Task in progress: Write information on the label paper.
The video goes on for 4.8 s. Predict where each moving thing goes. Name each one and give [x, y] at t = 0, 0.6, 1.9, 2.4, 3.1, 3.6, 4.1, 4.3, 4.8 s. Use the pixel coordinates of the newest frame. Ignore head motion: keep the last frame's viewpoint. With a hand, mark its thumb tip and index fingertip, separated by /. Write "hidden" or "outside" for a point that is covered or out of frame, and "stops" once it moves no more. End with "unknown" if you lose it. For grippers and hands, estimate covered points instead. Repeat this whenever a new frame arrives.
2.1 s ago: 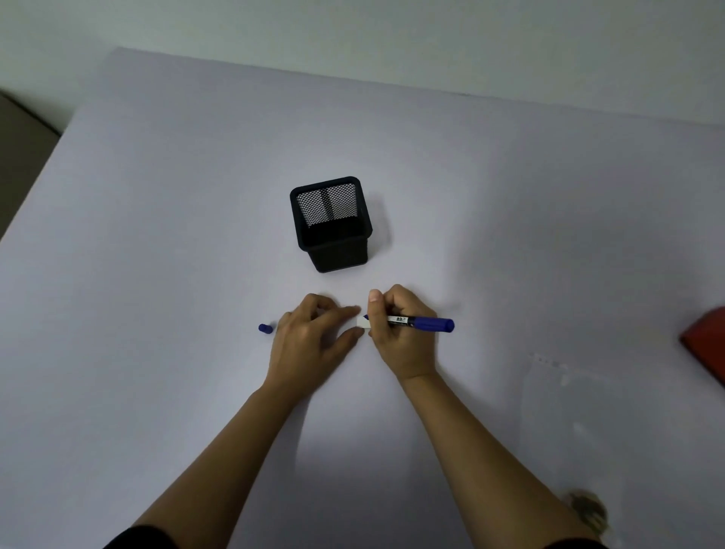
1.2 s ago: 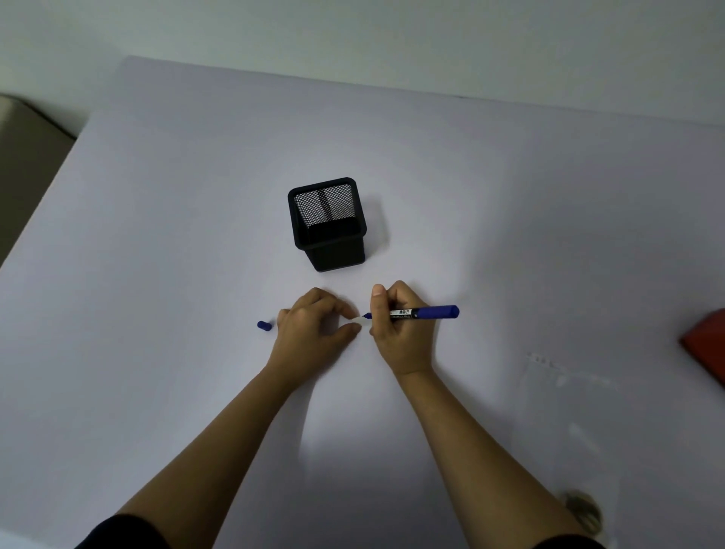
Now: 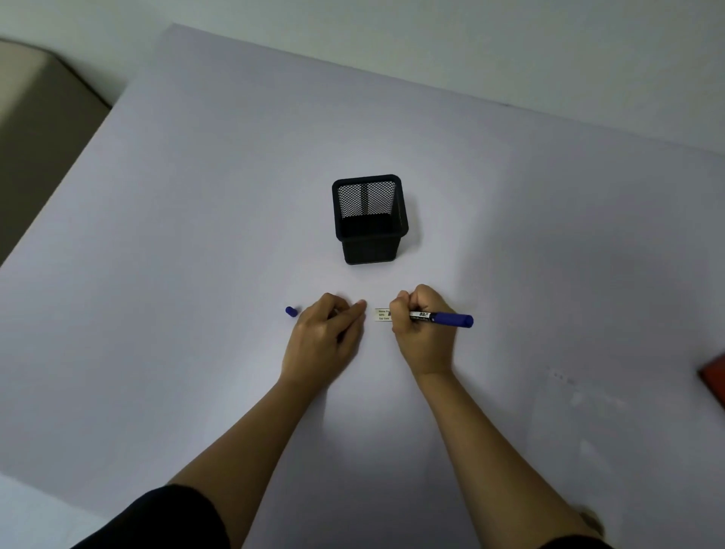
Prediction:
right hand: [404, 291]/[413, 315] [398, 292]/[404, 317] [395, 291]/[401, 315] stops

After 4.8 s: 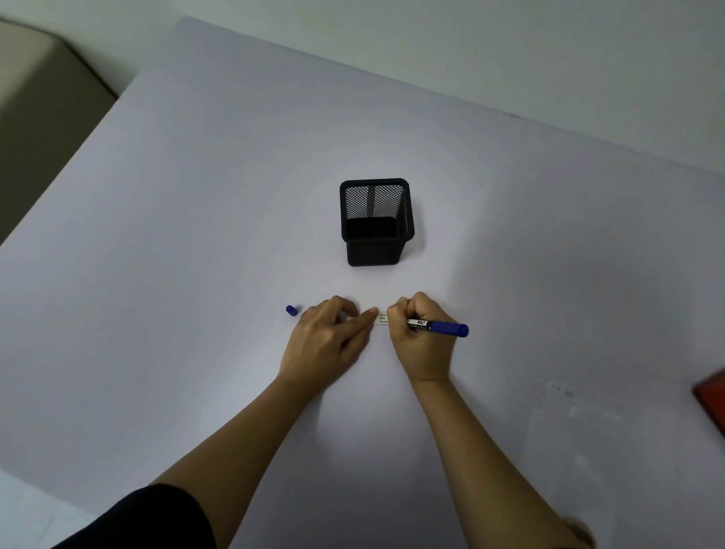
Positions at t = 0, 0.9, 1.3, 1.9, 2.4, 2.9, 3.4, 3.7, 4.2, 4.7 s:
blue marker pen: [428, 325] [429, 325] [422, 326] [428, 326] [438, 320] [437, 323] [435, 323] [473, 323] [531, 331] [490, 366]
small blue pen cap: [291, 310] [291, 310] [291, 310] [291, 310] [291, 310] [291, 310] [291, 310] [291, 310] [315, 325] [358, 352]
left hand: [368, 320]/[371, 306] [368, 323]/[371, 306] [367, 322]/[370, 307] [367, 323]/[370, 306] [368, 323]/[371, 307] [367, 323]/[370, 306] [369, 324]/[373, 307] [362, 316]/[362, 293] [295, 320]/[300, 300] [338, 345]/[353, 336]
right hand: [399, 301]/[403, 322] [402, 300]/[404, 321] [396, 303]/[402, 324] [400, 300]/[403, 321] [406, 299]/[414, 321] [405, 297]/[414, 320] [406, 298]/[411, 323] [443, 287]/[438, 315] [524, 311]/[512, 316] [483, 361]/[502, 351]

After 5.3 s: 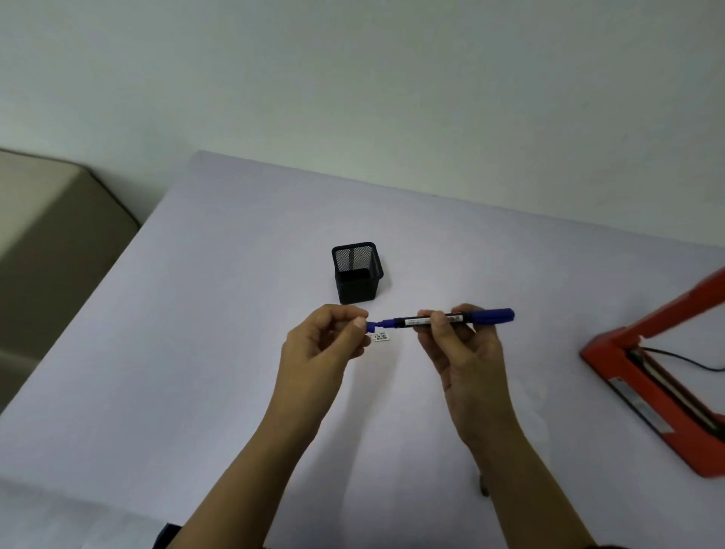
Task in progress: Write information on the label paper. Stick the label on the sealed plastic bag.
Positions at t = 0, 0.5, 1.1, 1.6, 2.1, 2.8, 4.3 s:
blue marker pen: [444, 319] [445, 315] [400, 242] [355, 265] [361, 259] stops
small blue pen cap: [369, 327] [375, 323] [360, 259] hidden hidden hidden hidden
white label with text: [381, 335] [381, 335] [381, 335] [381, 335] [381, 335] [380, 337] [389, 322]
left hand: [357, 318]/[370, 313] [365, 314]/[378, 314] [329, 261]/[327, 259] [334, 273]/[340, 276] [360, 335]/[358, 324] [370, 332]/[371, 331] [362, 310]/[363, 308]
right hand: [436, 315]/[447, 309] [423, 313]/[439, 310] [417, 220]/[420, 217] [349, 248]/[355, 233] [385, 337]/[386, 320] [388, 332]/[387, 326] [396, 316]/[397, 289]

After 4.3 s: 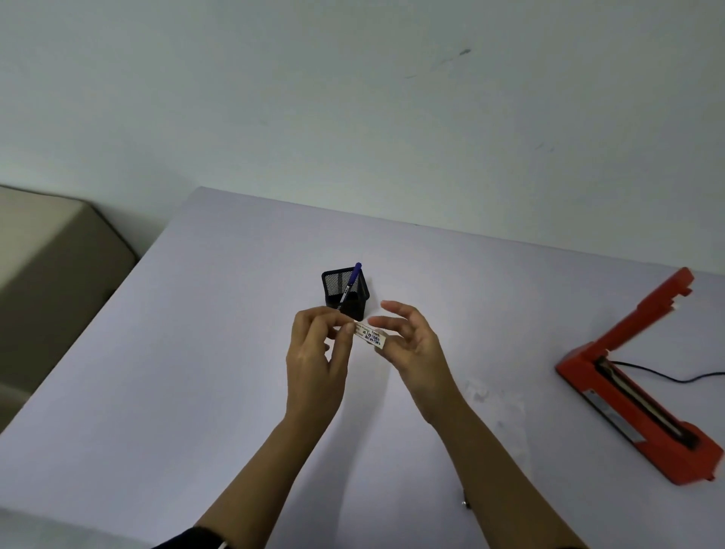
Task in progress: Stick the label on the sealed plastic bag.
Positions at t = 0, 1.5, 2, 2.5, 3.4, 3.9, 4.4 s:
white label with text: [369, 335] [301, 369] [365, 366] [496, 415] stops
left hand: [346, 325]/[347, 324] [277, 372]/[285, 376] [345, 363]/[352, 368] [480, 403]/[484, 409] [483, 406]/[483, 409] [488, 409]/[485, 410] [500, 431]/[498, 412]
right hand: [375, 330]/[376, 306] [359, 354]/[360, 350] [409, 369]/[409, 366] [513, 440]/[521, 416] [514, 439]/[512, 417] [513, 441]/[507, 423] [513, 440]/[507, 424]

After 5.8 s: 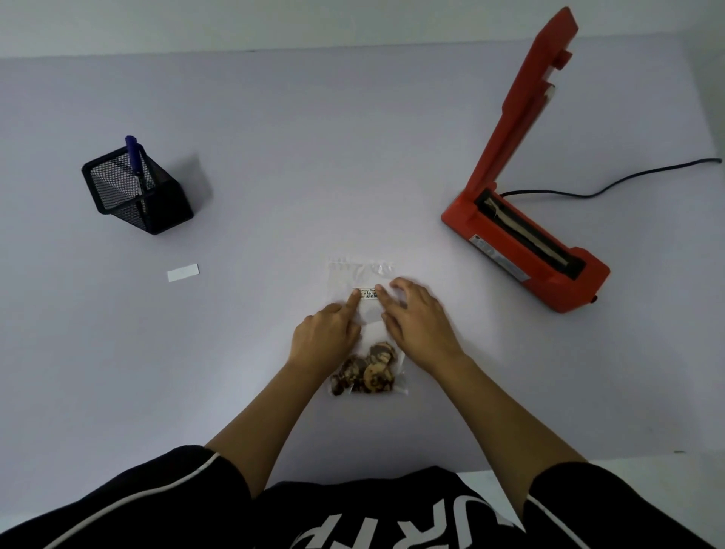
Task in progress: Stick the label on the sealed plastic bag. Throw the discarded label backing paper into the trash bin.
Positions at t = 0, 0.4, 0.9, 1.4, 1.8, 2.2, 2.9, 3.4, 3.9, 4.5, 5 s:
blue marker pen: [139, 173] [139, 173] [139, 173] [139, 173] [139, 173] [139, 173] [139, 173] [139, 173] [139, 173] [221, 31] [236, 24]
white label with text: [368, 293] [368, 293] [368, 293] [366, 294] [339, 212] [314, 74] [310, 70] stops
clear plastic bag of dried mushrooms: [369, 329] [369, 329] [369, 329] [364, 326] [338, 248] [312, 112] [309, 101] stops
black mesh pen holder: [138, 190] [138, 190] [138, 190] [138, 190] [138, 190] [138, 190] [138, 190] [138, 190] [129, 176] [216, 43] [225, 31]
left hand: [355, 316]/[353, 281] [355, 312]/[348, 273] [351, 311]/[335, 271] [332, 321]/[319, 320] [296, 243]/[297, 244] [274, 111]/[273, 112] [275, 92]/[268, 99] [187, 85]/[152, 48] [166, 183]/[80, 159] [235, 51]/[170, 3] [241, 36]/outside
right hand: [387, 313]/[382, 285] [385, 315]/[384, 284] [384, 310]/[387, 275] [369, 365]/[407, 334] [338, 278]/[377, 246] [314, 137]/[354, 111] [314, 115]/[349, 98] [280, 182]/[297, 157] [270, 228]/[287, 196] [282, 200]/[304, 172] [283, 195]/[306, 168]

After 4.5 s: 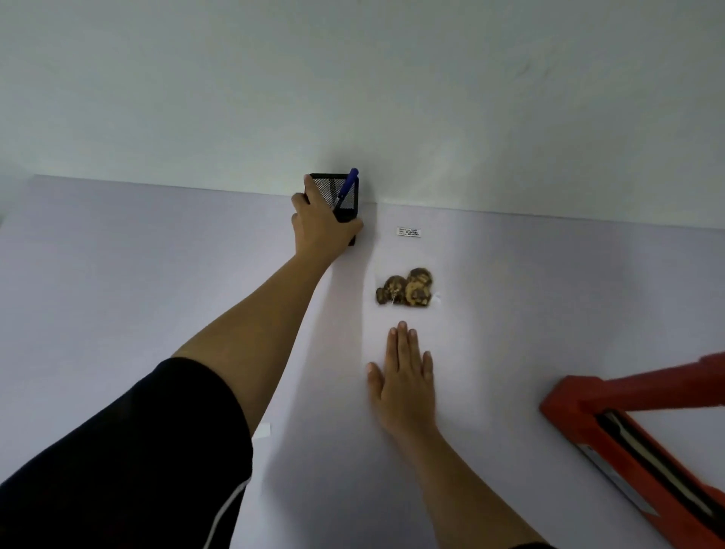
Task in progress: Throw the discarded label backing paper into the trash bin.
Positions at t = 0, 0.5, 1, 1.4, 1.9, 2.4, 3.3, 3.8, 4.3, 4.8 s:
white label backing paper: [262, 430] [262, 430] [262, 430] [261, 425] [211, 451] outside outside outside outside hidden
left hand: [357, 220]/[308, 176] [366, 210]/[310, 169] [235, 428]/[227, 405] [254, 425]/[250, 411] [213, 448]/[217, 446] outside outside outside outside outside
right hand: [375, 362]/[397, 330] [377, 357]/[400, 325] [301, 438]/[316, 400] [299, 439]/[316, 400] [276, 452]/[297, 407] outside outside outside outside outside

